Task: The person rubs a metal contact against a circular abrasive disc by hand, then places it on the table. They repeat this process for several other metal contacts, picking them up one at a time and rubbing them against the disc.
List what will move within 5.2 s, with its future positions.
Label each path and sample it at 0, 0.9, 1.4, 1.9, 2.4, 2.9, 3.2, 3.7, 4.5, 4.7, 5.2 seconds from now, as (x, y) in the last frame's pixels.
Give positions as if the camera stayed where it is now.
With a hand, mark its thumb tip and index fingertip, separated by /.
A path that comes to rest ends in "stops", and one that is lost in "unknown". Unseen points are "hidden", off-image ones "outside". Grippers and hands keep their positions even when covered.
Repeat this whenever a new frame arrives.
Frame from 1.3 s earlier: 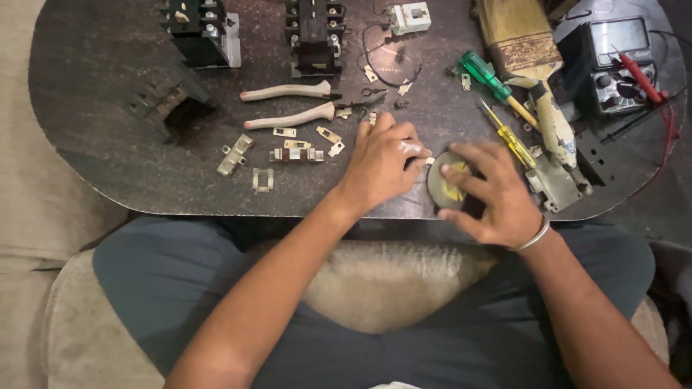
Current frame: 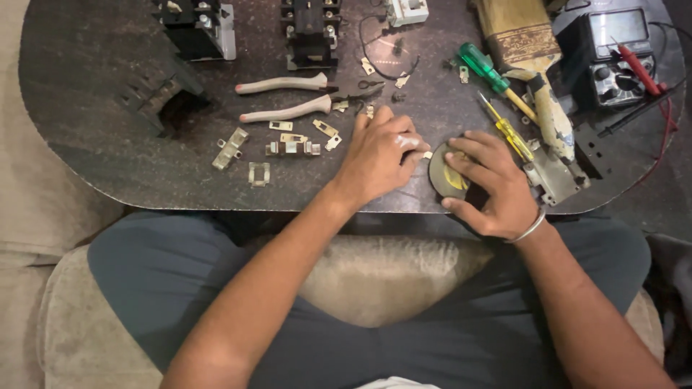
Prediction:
round grey abrasive disc with yellow label: (458, 175) (466, 163) (463, 164) (451, 170) (453, 170) (451, 172) (450, 176) stops
left hand: (420, 157)/(424, 152) (429, 159)/(408, 133) (417, 162)/(414, 146) (420, 160)/(420, 156) (418, 160)/(415, 159) stops
right hand: (445, 204)/(448, 158) (446, 193)/(459, 149) (446, 195)/(454, 152) (439, 206)/(440, 162) (440, 203)/(440, 160) (441, 206)/(440, 164) (440, 207)/(439, 168) (439, 209)/(437, 169) (442, 210)/(442, 171) stops

